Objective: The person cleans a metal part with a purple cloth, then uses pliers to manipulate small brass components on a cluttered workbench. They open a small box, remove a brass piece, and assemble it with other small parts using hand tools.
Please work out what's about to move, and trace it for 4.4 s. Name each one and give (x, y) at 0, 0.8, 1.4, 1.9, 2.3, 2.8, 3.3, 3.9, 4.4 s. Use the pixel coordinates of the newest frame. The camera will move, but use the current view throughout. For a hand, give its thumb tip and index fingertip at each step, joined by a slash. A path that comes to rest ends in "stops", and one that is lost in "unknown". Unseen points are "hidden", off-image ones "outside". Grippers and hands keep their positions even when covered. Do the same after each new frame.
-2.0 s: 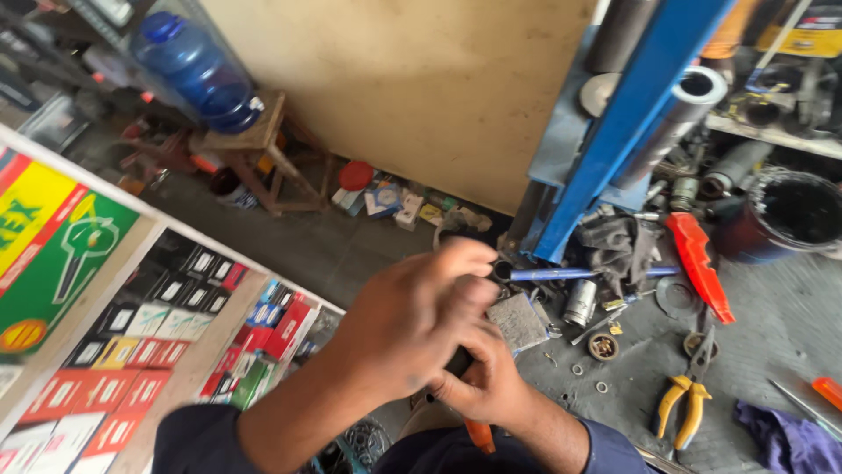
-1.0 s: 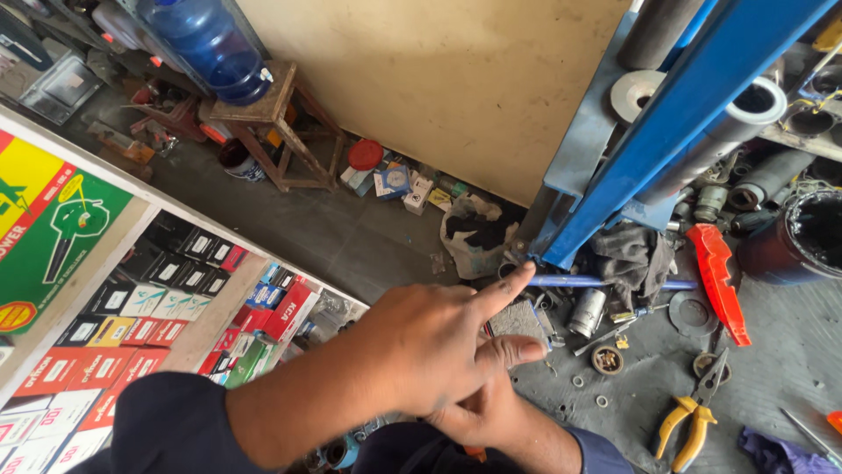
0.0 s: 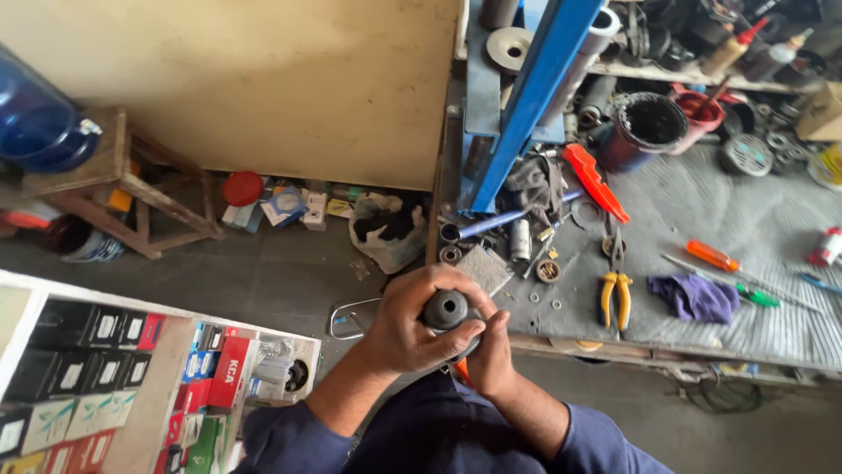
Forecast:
orange and grey hammer drill: (450, 329) (443, 331) (450, 328) (450, 328) (450, 328) (450, 328) (450, 328) (407, 307) (441, 324)
purple cloth: (695, 296) (695, 296) (700, 286) (643, 402) (581, 425) (474, 447) (412, 333) (407, 280) (452, 333)
left hand: (481, 323)/(475, 290) (464, 365)/(429, 285) (398, 406)/(397, 415) (644, 429)/(621, 377) (569, 466)/(544, 429) (402, 448)/(392, 416) (302, 334)/(297, 311) (329, 268)/(350, 233) (389, 320)/(400, 291)
right hand: (508, 314)/(452, 285) (622, 332)/(635, 323) (723, 283)/(722, 276) (634, 380)/(642, 371) (573, 452)/(598, 403) (545, 423)/(524, 393) (529, 335)/(535, 324) (474, 286)/(472, 282) (518, 287)/(502, 301)

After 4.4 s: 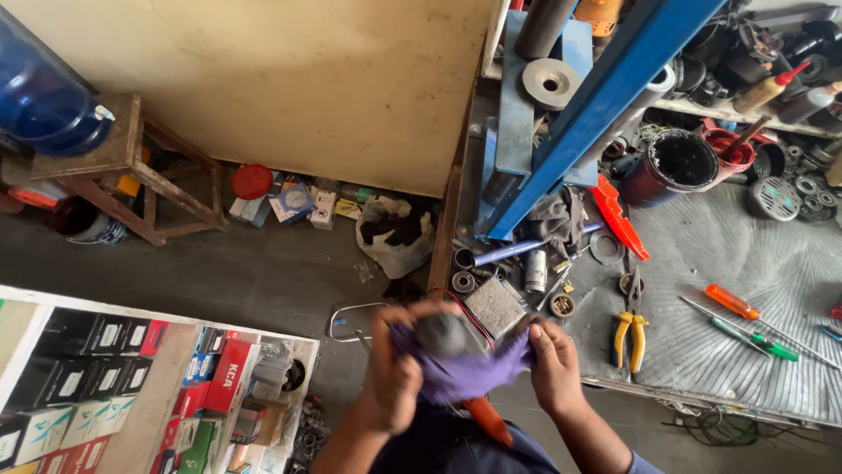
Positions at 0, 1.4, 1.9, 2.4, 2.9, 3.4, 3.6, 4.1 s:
orange and grey hammer drill: (454, 362) (466, 376) (466, 376) (466, 376) (466, 376) (466, 376) (466, 376) (502, 403)
purple cloth: (463, 369) (454, 418) (457, 420) (455, 418) (414, 401) outside outside (462, 399)
left hand: (406, 367)/(416, 330) (400, 384)/(392, 381) (421, 406)/(408, 386) (419, 402)/(406, 382) (335, 337)/(338, 331) outside (430, 471)/(431, 450) (453, 455)/(458, 394)
right hand: (533, 324)/(515, 336) (490, 251)/(512, 280) (506, 264)/(518, 289) (505, 259)/(515, 284) (530, 413)/(540, 401) outside outside/(583, 464) (473, 449)/(508, 356)

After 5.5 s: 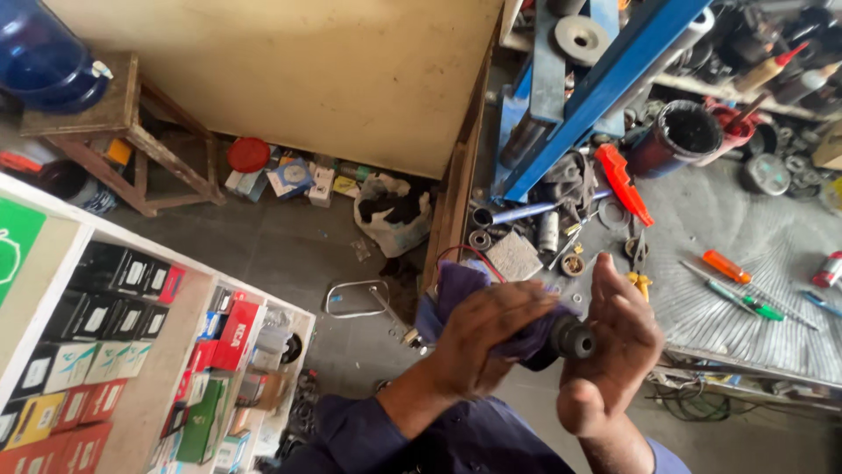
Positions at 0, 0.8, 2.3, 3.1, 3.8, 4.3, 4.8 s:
orange and grey hammer drill: (539, 340) (495, 305) (540, 304) (526, 319) (514, 314) (507, 304) (508, 308)
purple cloth: (474, 300) (448, 302) (456, 366) (460, 379) (400, 370) (416, 388) (433, 406)
metal vise handle: (391, 311) hidden hidden hidden (399, 331) (440, 381) (439, 381)
left hand: (513, 354)/(533, 304) (450, 310)/(427, 310) (485, 381)/(449, 314) (441, 267)/(478, 297) (413, 336)/(400, 296) (452, 416)/(472, 386) (435, 403)/(456, 362)
right hand: (571, 373)/(618, 303) (519, 285)/(529, 265) (549, 341)/(578, 262) (577, 401)/(577, 383) (557, 384)/(571, 381) (548, 362)/(564, 355) (552, 369)/(569, 368)

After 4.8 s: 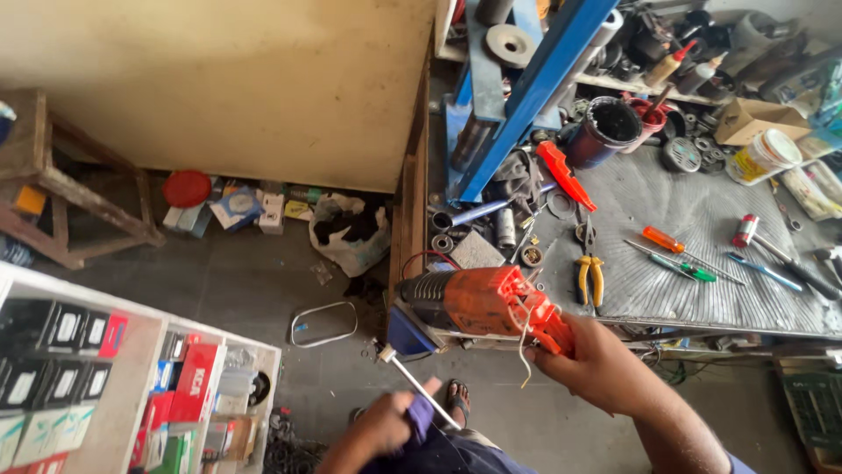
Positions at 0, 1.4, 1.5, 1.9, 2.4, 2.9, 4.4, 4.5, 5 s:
orange and grey hammer drill: (480, 303) (451, 306) (457, 308) (455, 308) (461, 310) (477, 315) (469, 318) stops
purple cloth: (418, 416) (353, 360) (322, 311) (420, 393) (398, 379) hidden (434, 378) (403, 369) (357, 342)
metal vise handle: (421, 388) (356, 338) (342, 319) (416, 385) (409, 386) (406, 380) hidden hidden hidden
left hand: (420, 412)/(436, 368) (350, 338)/(349, 297) (325, 323)/(315, 276) (389, 397)/(415, 370) (414, 404)/(428, 391) (456, 402)/(425, 402) (437, 343)/(432, 347) (407, 346)/(404, 348) (342, 336)/(327, 300)
right hand: (529, 354)/(545, 351) (496, 366)/(513, 356) (494, 363)/(509, 352) (480, 368)/(498, 331) (511, 371)/(499, 325) (568, 426)/(518, 333) (514, 320)/(504, 316) (520, 319)/(512, 319) (504, 306)/(507, 313)

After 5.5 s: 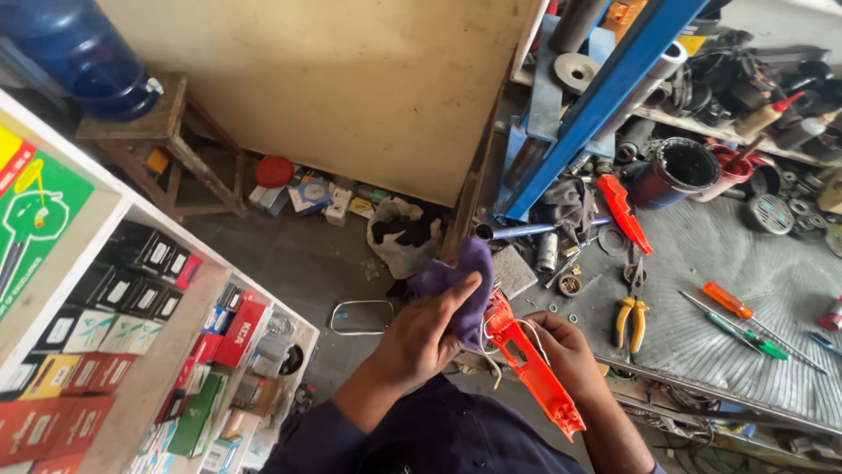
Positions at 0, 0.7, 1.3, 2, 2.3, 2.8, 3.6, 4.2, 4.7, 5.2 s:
purple cloth: (460, 283) (446, 323) (462, 367) (530, 424) (585, 472) outside (615, 419) (692, 339) stops
left hand: (457, 328)/(445, 305) (487, 383)/(467, 324) (446, 388)/(469, 373) (541, 393)/(537, 395) (597, 420)/(614, 437) outside (622, 416)/(646, 412) (609, 424)/(611, 413) (618, 437)/(623, 438) outside
right hand: (530, 322)/(516, 331) (580, 368)/(526, 353) (570, 365)/(530, 359) (577, 424)/(604, 392) (648, 458)/(677, 456) outside outside/(684, 451) (768, 388)/(773, 348) outside outside

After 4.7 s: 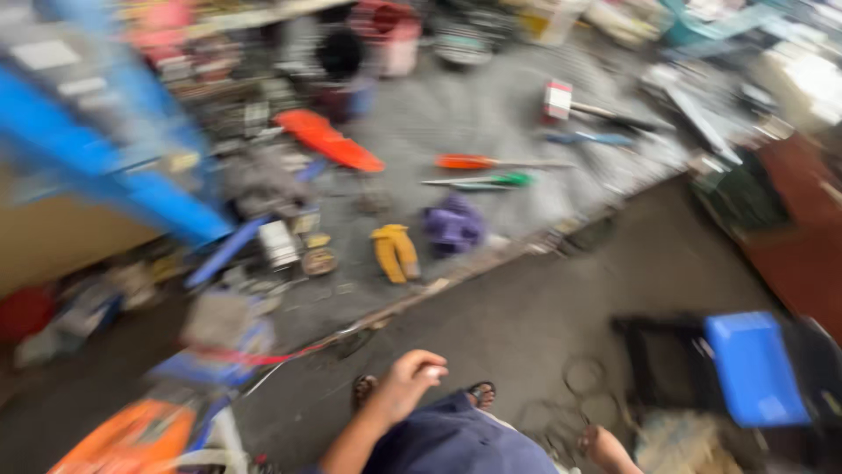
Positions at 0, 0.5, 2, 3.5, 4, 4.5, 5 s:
left hand: (441, 364)/(449, 356) (611, 369)/(613, 367) outside outside outside outside outside
right hand: (559, 415)/(558, 403) outside/(679, 464) outside outside outside outside outside

